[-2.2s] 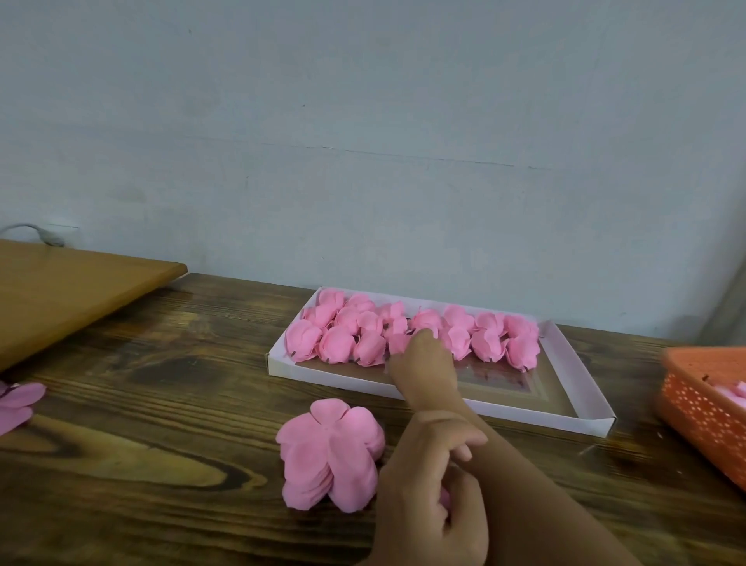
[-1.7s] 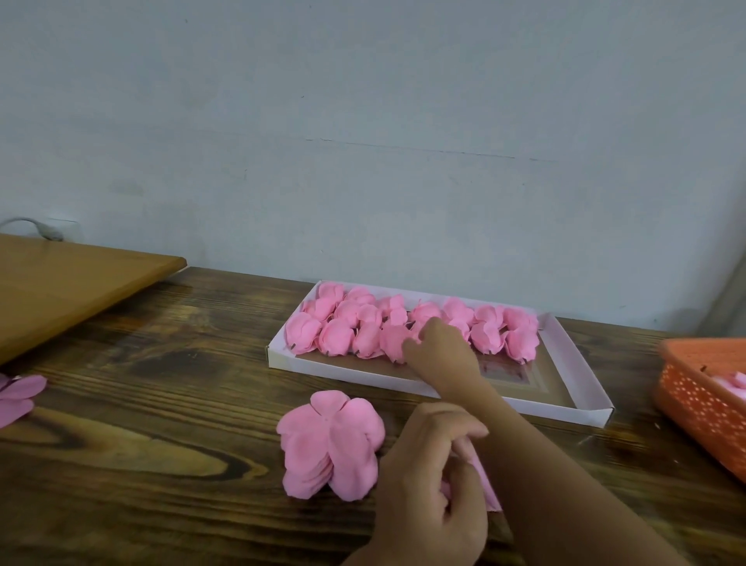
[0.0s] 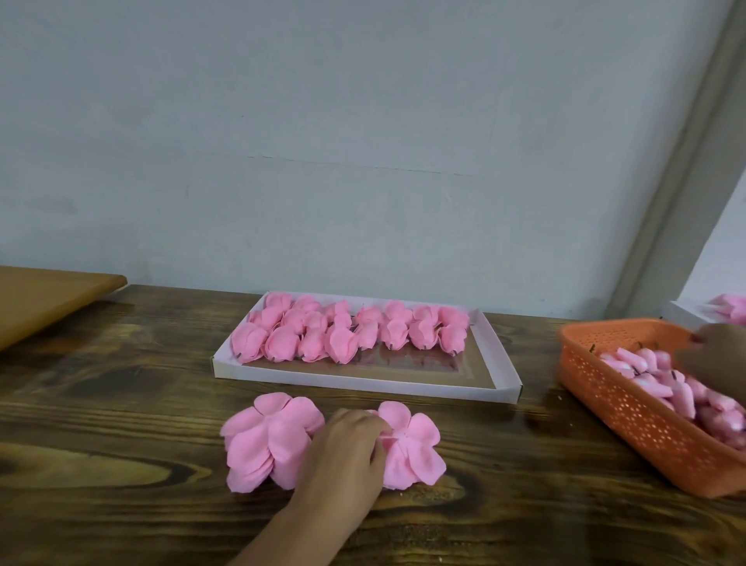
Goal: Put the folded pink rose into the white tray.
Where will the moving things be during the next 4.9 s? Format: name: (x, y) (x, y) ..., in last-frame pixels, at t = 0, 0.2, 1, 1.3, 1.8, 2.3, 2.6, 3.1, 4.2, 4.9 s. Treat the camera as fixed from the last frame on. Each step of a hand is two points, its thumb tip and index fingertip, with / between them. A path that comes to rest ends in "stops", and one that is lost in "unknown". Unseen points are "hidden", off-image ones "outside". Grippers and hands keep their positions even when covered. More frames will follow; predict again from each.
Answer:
pink foam bud with stem: hidden hidden (463, 389) (460, 396) (428, 413) (430, 413) (430, 414) (423, 419) (418, 419) (425, 417)
pink petal sheet: hidden (394, 438) (371, 410) (379, 420) (394, 439) (401, 441) (403, 438) stops
right hand: (687, 381)/(698, 392) (663, 302)/(643, 299) (449, 392)/(439, 387) (448, 411)/(438, 404) (417, 423)/(408, 408) (422, 426)/(412, 409) (421, 426)/(415, 408) (414, 431)/(405, 414) (415, 435)/(406, 407) (418, 430)/(411, 404)

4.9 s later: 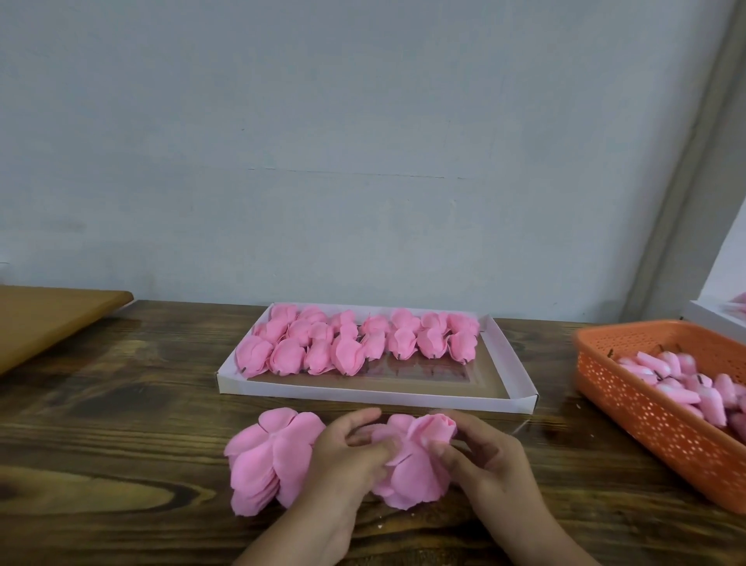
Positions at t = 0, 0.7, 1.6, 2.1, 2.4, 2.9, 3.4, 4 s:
pink foam bud with stem: (437, 432) (438, 429) (427, 431) (424, 439) (421, 435) (415, 436) (398, 422) (423, 436)
pink petal sheet: (417, 453) (428, 455) (419, 462) (418, 472) (420, 469) (419, 471) (400, 451) (424, 444)
left hand: (398, 452)/(383, 417) (421, 451)/(411, 414) (437, 445)/(417, 419) (420, 433)/(421, 433) (438, 448)/(409, 402) (424, 446)/(411, 415) (392, 420)/(388, 405) (431, 441)/(417, 417)
right hand: (430, 446)/(422, 419) (427, 447)/(431, 425) (424, 448)/(416, 423) (422, 457)/(415, 440) (425, 451)/(415, 426) (419, 454)/(429, 449) (415, 483)/(402, 441) (423, 449)/(426, 448)

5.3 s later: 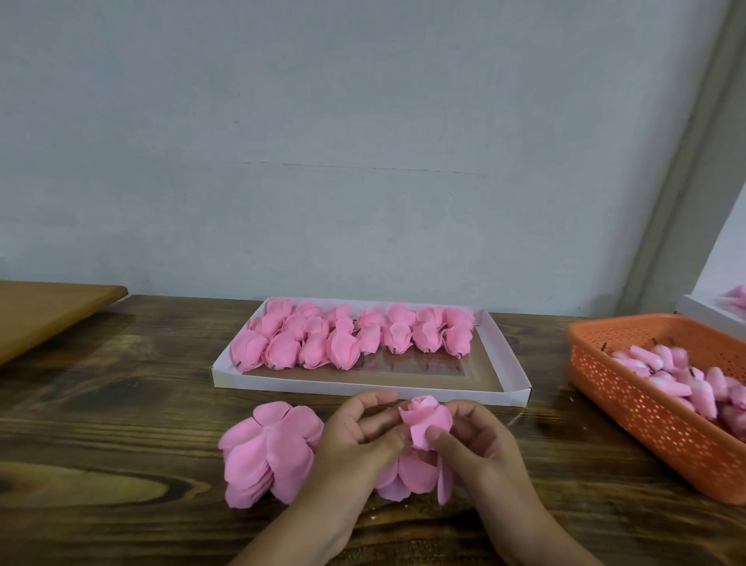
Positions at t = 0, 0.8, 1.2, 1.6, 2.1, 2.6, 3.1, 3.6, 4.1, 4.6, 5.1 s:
pink foam bud with stem: (424, 419) (424, 417) (422, 419) (419, 425) (412, 421) (400, 416) (410, 424) (410, 421) (412, 422) (431, 430) (420, 437)
left hand: (415, 434)/(398, 401) (435, 429)/(420, 417) (424, 434)/(411, 414) (419, 429)/(426, 424) (409, 426)/(420, 415) (401, 421)/(408, 401) (406, 428)/(419, 403) (413, 428)/(421, 412) (418, 431)/(426, 413) (424, 426)/(425, 404) (417, 438)/(423, 417)
right hand: (419, 432)/(425, 429) (423, 434)/(427, 430) (419, 431)/(427, 429) (412, 441)/(431, 413) (415, 453)/(428, 401) (432, 427)/(440, 408) (429, 439)/(432, 410) (421, 437)/(412, 418) (423, 435)/(406, 413) (429, 443)/(420, 421) (420, 448)/(426, 427)

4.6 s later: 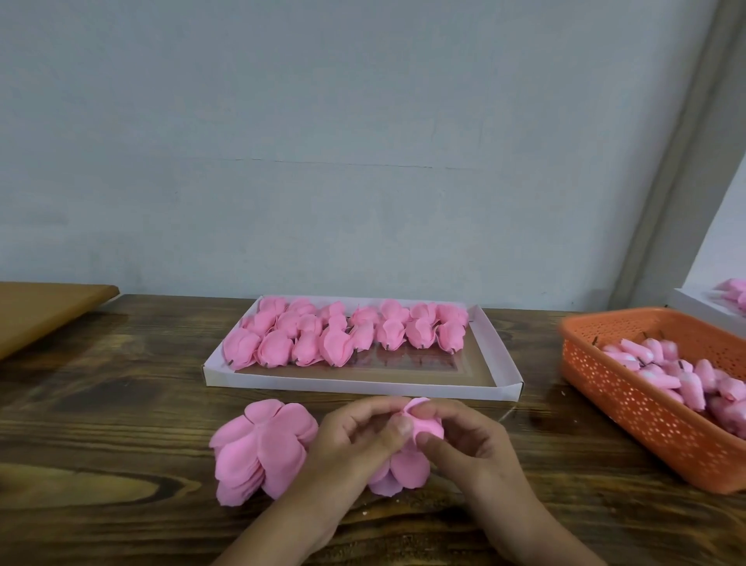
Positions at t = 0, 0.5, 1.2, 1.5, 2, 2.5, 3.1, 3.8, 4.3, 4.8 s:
pink foam bud with stem: (421, 425) (411, 432) (388, 438) (380, 435) (365, 434) (371, 448) (374, 447) (381, 441) (401, 428) (376, 398)
pink petal sheet: (423, 427) (412, 434) (389, 440) (381, 437) (366, 435) (373, 455) (376, 453) (383, 445) (401, 428) (376, 398)
left hand: (414, 421)/(415, 399) (408, 434)/(413, 413) (438, 443)/(434, 448) (431, 431)/(434, 440) (398, 389)/(391, 450) (405, 389)/(396, 447) (382, 391)/(392, 440) (376, 384)/(411, 406) (407, 438)/(407, 408) (386, 407)/(379, 384)
right hand: (419, 438)/(410, 417) (411, 444)/(416, 422) (410, 476)/(362, 432) (403, 469)/(365, 431) (380, 475)/(375, 454) (375, 490)/(375, 500) (384, 479)/(381, 502) (371, 467)/(381, 443) (413, 436)/(401, 426) (438, 406)/(425, 408)

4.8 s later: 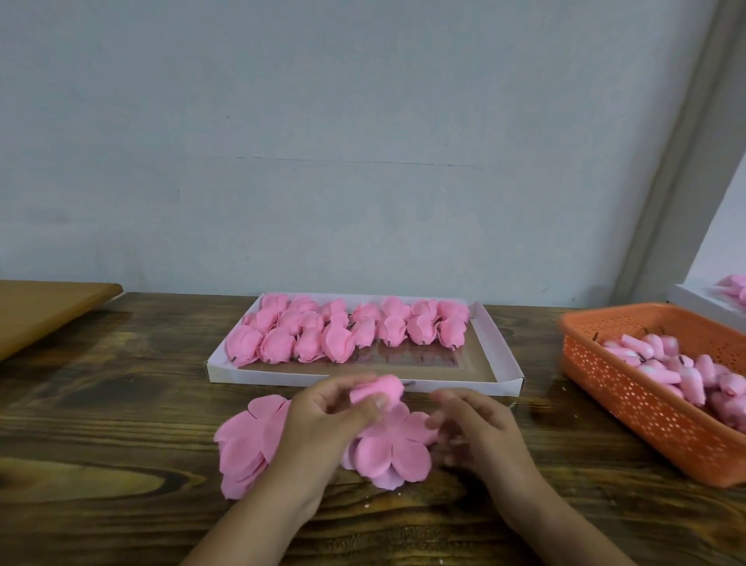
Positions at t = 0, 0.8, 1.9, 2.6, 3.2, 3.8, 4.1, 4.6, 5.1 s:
pink foam bud with stem: (378, 393) (360, 383) (364, 387) (367, 390) (367, 389) (368, 388) (369, 390) (369, 389) (389, 412)
pink petal sheet: (378, 393) (360, 383) (364, 387) (367, 390) (367, 389) (368, 388) (369, 390) (369, 389) (389, 412)
pink petal sheet: (393, 439) (393, 439) (393, 439) (393, 439) (401, 440) (410, 460) (427, 466) (434, 452) (434, 418)
left hand: (388, 402)/(381, 380) (367, 388)/(362, 366) (372, 393)/(367, 371) (372, 397)/(367, 376) (372, 397)/(366, 376) (373, 398)/(367, 377) (374, 398)/(368, 377) (375, 399)/(369, 377) (397, 420)/(398, 394)
right hand: (439, 401)/(426, 403) (415, 434)/(422, 414) (430, 422)/(427, 419) (428, 429)/(418, 407) (436, 408)/(441, 410) (415, 436)/(400, 436) (425, 432)/(420, 433) (434, 425)/(425, 447) (447, 408)/(428, 403)

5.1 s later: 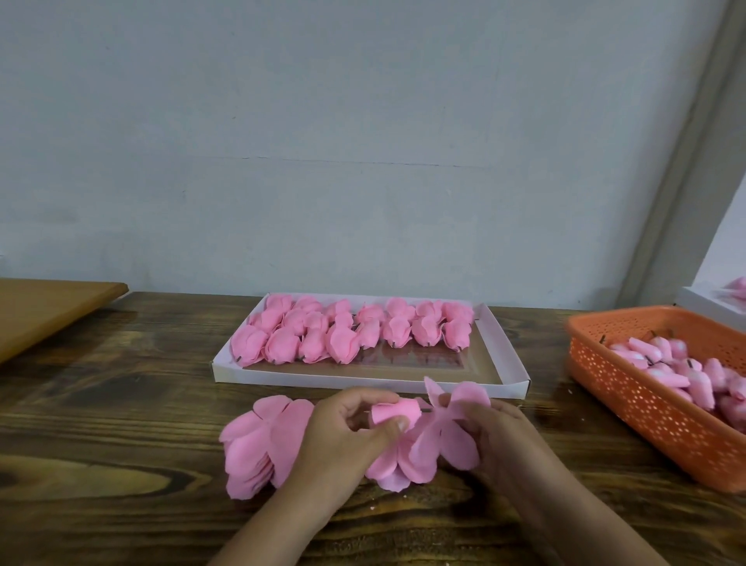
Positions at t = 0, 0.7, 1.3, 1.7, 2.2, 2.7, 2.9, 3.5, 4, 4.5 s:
pink foam bud with stem: (395, 413) (393, 415) (388, 419) (391, 421) (397, 426) (404, 426) (404, 426) (407, 420) (406, 422) (419, 442)
pink petal sheet: (444, 420) (429, 416) (413, 412) (414, 413) (418, 421) (417, 426) (417, 428) (411, 423) (408, 424) (428, 448)
left hand: (403, 422)/(404, 396) (399, 421)/(400, 400) (402, 417)/(398, 402) (405, 414)/(406, 398) (411, 421)/(410, 404) (405, 414)/(418, 409) (405, 411)/(419, 410) (410, 398)/(419, 405) (423, 427)/(421, 402) (439, 449)/(438, 438)
right hand: (452, 410)/(434, 405) (445, 385)/(417, 386) (448, 412)/(452, 347) (440, 409)/(428, 393) (436, 407)/(429, 409) (435, 416)/(426, 407) (434, 418)/(427, 410) (433, 422)/(432, 411) (429, 425)/(427, 413) (430, 403)/(415, 417)

